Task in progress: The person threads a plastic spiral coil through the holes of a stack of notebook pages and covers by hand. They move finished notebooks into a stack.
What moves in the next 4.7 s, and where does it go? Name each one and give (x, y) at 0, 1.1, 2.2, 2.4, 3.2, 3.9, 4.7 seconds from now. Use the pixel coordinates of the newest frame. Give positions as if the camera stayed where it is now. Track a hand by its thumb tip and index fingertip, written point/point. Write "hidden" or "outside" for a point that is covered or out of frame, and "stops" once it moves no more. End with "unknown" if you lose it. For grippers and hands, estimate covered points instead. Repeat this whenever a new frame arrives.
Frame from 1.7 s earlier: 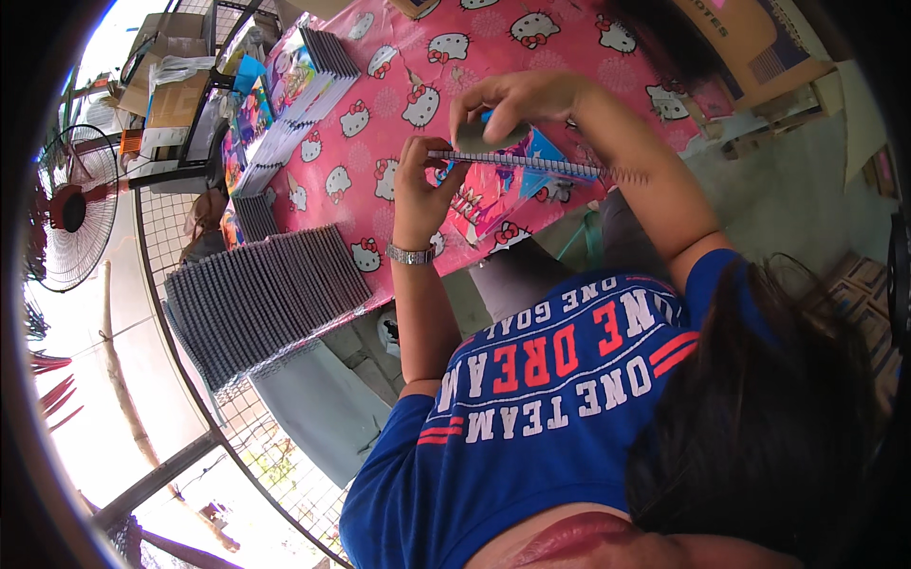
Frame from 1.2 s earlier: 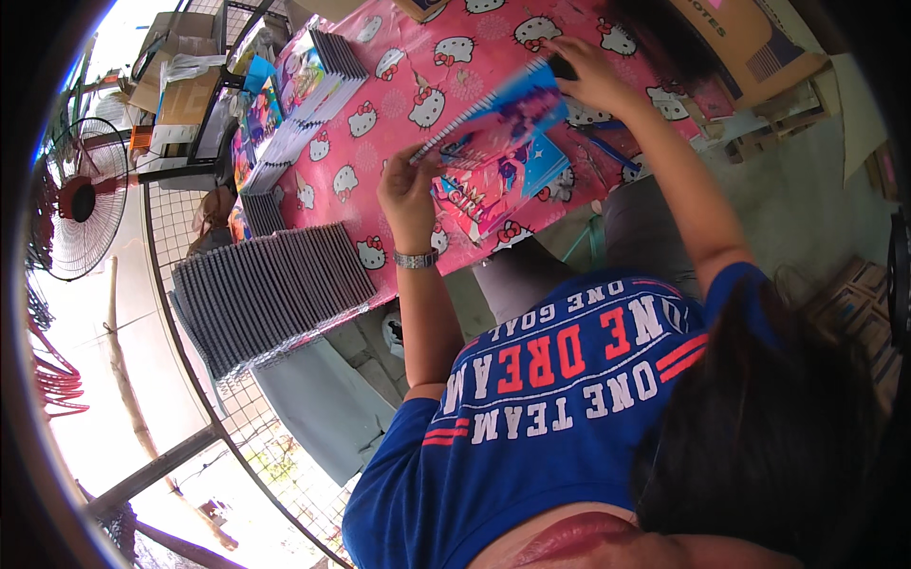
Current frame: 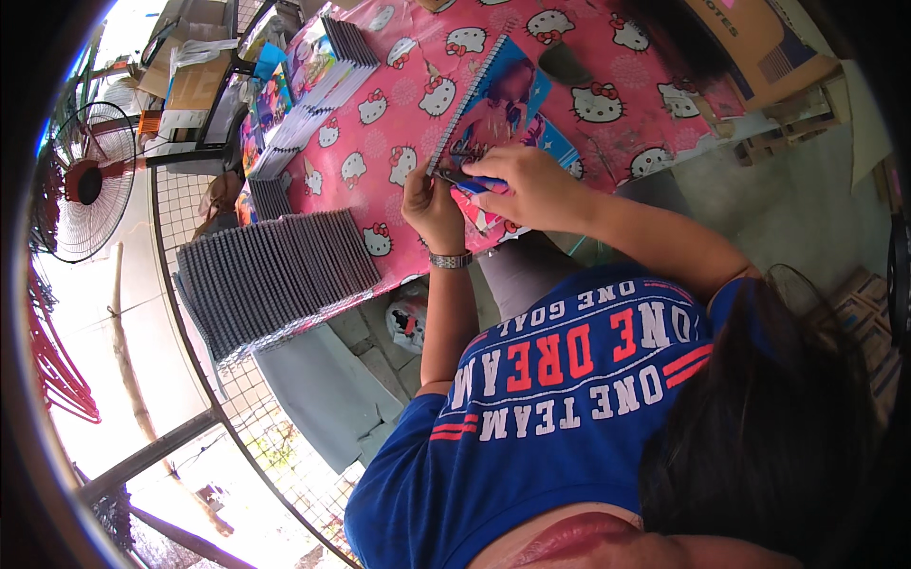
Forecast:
blue and pink notebook: (491, 111) (403, 201) stops
blue and pink notebook: (541, 145) (541, 145) (513, 145) (519, 141) (496, 144) (504, 128) (510, 109)
blue-handled pliers: (473, 181) (642, 126) stops
black spiral coil: hidden (666, 35) (597, 138) (593, 134) (600, 149) (579, 142) (590, 81)
left hand: (439, 173)/(432, 156) (483, 123)/(478, 114) (483, 122)/(476, 115) (499, 132)/(494, 119) (539, 171)/(532, 155) (494, 122)/(488, 106) (495, 122)/(491, 107)
right hand: (482, 202)/(470, 169) (654, 33)/(654, 25) (573, 145)/(569, 121) (568, 141)/(564, 118) (566, 118)/(565, 128) (530, 151)/(537, 94) (551, 99)/(531, 96)

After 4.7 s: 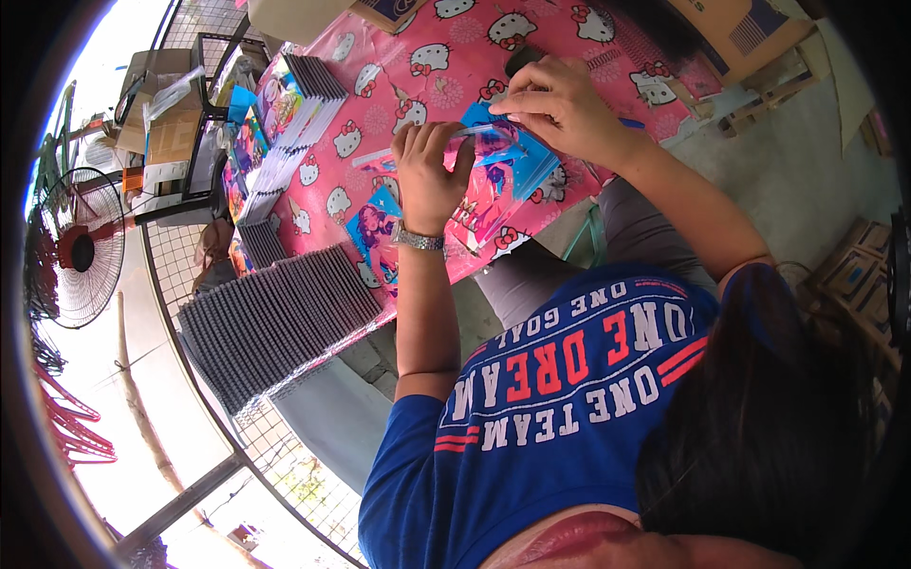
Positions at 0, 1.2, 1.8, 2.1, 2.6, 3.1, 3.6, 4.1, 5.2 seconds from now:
blue and pink notebook: (458, 168) (458, 172) (460, 190) (462, 181) (465, 176) (466, 177) (474, 185) (477, 186) (481, 190)
dark green rubber pad: (522, 61) (522, 61) (519, 77) (508, 160) (512, 156) (522, 143) (493, 142) (519, 123) (540, 72)
black spiral coil: (558, 85) (550, 134) (547, 184) (552, 177) (548, 175) (548, 179) (546, 171) (540, 160) (538, 165)
left hand: (468, 141)/(462, 127) (485, 153)/(467, 136) (484, 189)/(469, 170) (498, 191)/(479, 175) (504, 188)/(487, 167) (507, 184)/(482, 158) (475, 177)/(457, 161) (485, 170)/(466, 153) (481, 181)/(462, 164)
right hand: (521, 110)/(499, 111) (520, 140)/(498, 115) (514, 96)/(526, 64) (527, 157)/(502, 151) (536, 160)/(507, 158) (533, 151)/(499, 156) (498, 130)/(470, 141) (530, 114)/(492, 115) (506, 146)/(506, 137)

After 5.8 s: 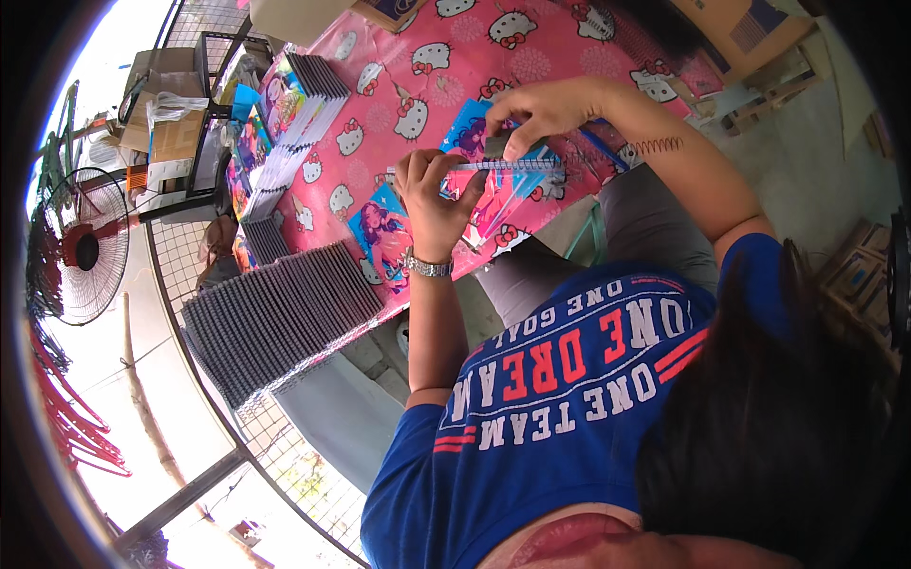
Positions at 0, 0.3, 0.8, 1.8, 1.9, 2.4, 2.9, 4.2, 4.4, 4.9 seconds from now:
blue and pink notebook: (481, 182) (476, 182) (480, 184) (494, 172) (497, 171) (494, 162) (502, 155) (493, 158) (492, 150) (444, 128)
dark green rubber pad: (501, 144) (510, 128) (488, 144) (467, 127) (466, 139) (450, 122) (422, 131) (446, 143) (469, 130) (513, 86)
black spiral coil: (562, 159) (560, 162) (543, 166) (534, 162) (533, 163) (523, 147) (525, 138) (509, 143) (502, 132) (425, 116)
left hand: (483, 178)/(464, 164) (481, 179)/(464, 165) (480, 178)/(454, 159) (450, 170)/(436, 155) (454, 167)/(437, 152) (450, 162)/(427, 145) (446, 161)/(433, 146) (445, 167)/(409, 151) (442, 168)/(418, 157) (404, 172)/(400, 169)
right hand: (511, 152)/(492, 148) (494, 138)/(474, 151) (484, 158)/(482, 153) (459, 140)/(454, 143) (454, 138)/(450, 146) (428, 110)/(430, 125) (471, 129)/(421, 122) (472, 129)/(440, 119) (488, 123)/(458, 117) (601, 147)/(596, 114)

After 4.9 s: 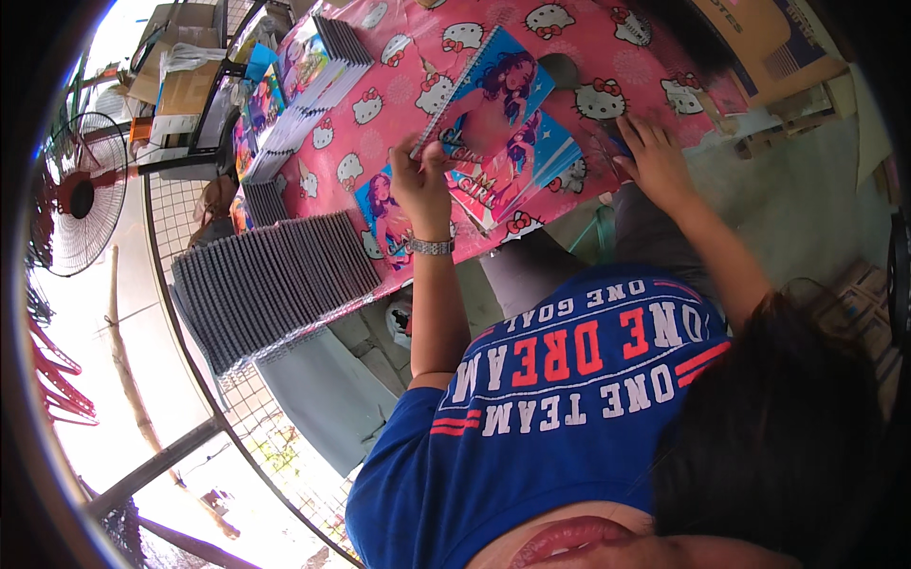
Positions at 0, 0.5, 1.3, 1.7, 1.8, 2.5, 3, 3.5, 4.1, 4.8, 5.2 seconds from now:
blue and pink notebook: (484, 100) (497, 102) (400, 181) (392, 212) stops
blue and pink notebook: (501, 168) (501, 168) (501, 168) (501, 168) (501, 168) (472, 157) (483, 156) (482, 153) (483, 149) (467, 152) (474, 154)
dark green rubber pad: (558, 71) (558, 71) (558, 71) (558, 71) (558, 71) (558, 71) (558, 71) (558, 71) (558, 71) (555, 70) (542, 141)
blue-handled pliers: (616, 138) (475, 172) (557, 154) (670, 133) stops
black spiral coil: (455, 90) (471, 88) (400, 182) hidden hidden hidden hidden hidden hidden hidden hidden
black spiral coil: hidden hidden hidden hidden hidden (604, 111) (590, 113) (580, 113) (579, 128) (553, 166) (562, 171)
left hand: (425, 143)/(421, 140) (439, 152)/(429, 145) (342, 189)/(337, 178) (424, 130)/(419, 112) (457, 126)/(453, 116) (463, 140)/(466, 115) (490, 138)/(498, 122) (498, 135)/(498, 118) (511, 139)/(517, 116) (511, 165)/(502, 147) (524, 171)/(509, 150)
right hand: (623, 148)/(624, 115) (493, 191)/(475, 145) (571, 178)/(550, 136) (623, 40)/(625, 25) (629, 22)/(632, 14) (575, 112)/(561, 73) (559, 113)/(540, 102) (561, 118)/(542, 114) (552, 131)/(545, 108) (571, 96)/(545, 76) (554, 152)/(527, 143)

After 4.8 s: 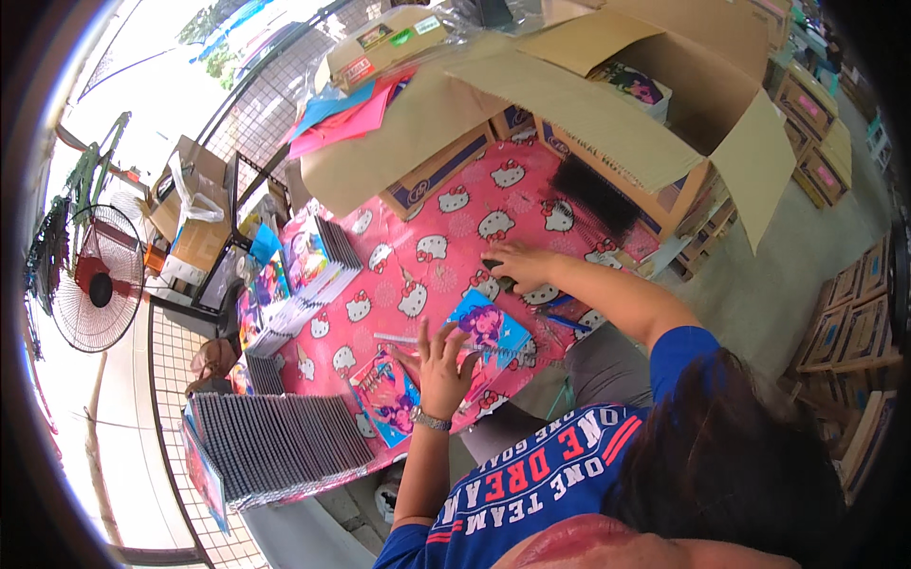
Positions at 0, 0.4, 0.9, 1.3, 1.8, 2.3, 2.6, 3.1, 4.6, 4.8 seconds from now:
blue and pink notebook: (438, 350) (444, 350) (447, 351) (451, 351) (459, 357) (468, 351) (467, 351) (472, 352) (445, 314) (438, 318)
dark green rubber pad: (500, 273) (492, 335) (506, 327) (496, 330) (480, 331) (478, 328) (487, 317) (448, 327) (501, 255) (501, 255)
blue-handled pliers: (561, 312) (561, 312) (561, 312) (561, 312) (561, 312) (561, 312) hidden hidden (527, 326) (450, 364)
black spiral coil: (505, 351) (513, 354) (515, 353) (517, 357) (525, 346) (519, 340) (510, 338) (494, 333) (446, 287) (441, 293)
left hand: (473, 357)/(465, 344) (484, 360)/(470, 346) (492, 360)/(474, 342) (494, 359)/(473, 342) (470, 354)/(455, 340) (476, 350)/(458, 337) (470, 350)/(452, 333) (440, 345)/(433, 331) (419, 333)/(418, 330) (421, 335)/(414, 330)
right hand: (515, 292)/(493, 279) (502, 341)/(483, 338) (503, 342)/(484, 333) (498, 342)/(481, 334) (483, 339)/(465, 332) (485, 332)/(472, 327) (481, 325)/(464, 327) (457, 327)/(447, 324) (543, 334)/(540, 301) (489, 362)/(477, 328)

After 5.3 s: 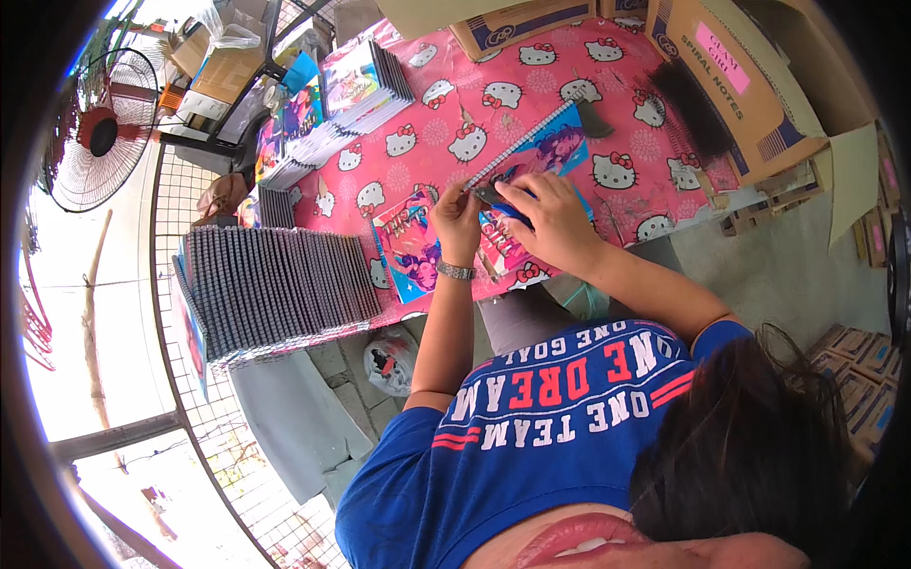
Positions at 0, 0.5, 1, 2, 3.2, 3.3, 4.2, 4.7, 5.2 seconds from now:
blue and pink notebook: (535, 159) (414, 236) (433, 234) stops
blue and pink notebook: (510, 242) (510, 242) (557, 197) (591, 186) (559, 187) (564, 189) (564, 179) (574, 188) (574, 189)
dark green rubber pad: (594, 122) (594, 122) (594, 122) (594, 122) (560, 179) (569, 202) (557, 186) (597, 134) (597, 134)
blue-handled pliers: (501, 203) (625, 195) (649, 207) stops
black spiral coil: hidden hidden (676, 106) (597, 192) (576, 225) (579, 231) (565, 225) (565, 202) (576, 215)
left hand: (475, 190)/(475, 177) (391, 279)/(384, 274) (506, 176)/(503, 166) (520, 204)/(518, 188) (529, 227)/(516, 206) (538, 230)/(527, 210) (538, 224)/(522, 197) (517, 201)/(508, 182) (512, 215)/(504, 190)
right hand: (507, 227)/(503, 188) (612, 207)/(617, 183) (665, 110)/(666, 103) (567, 191)/(559, 180) (554, 189)/(541, 176) (563, 210)/(546, 201) (560, 199)/(536, 197) (535, 200)/(543, 180) (538, 181)/(537, 174)

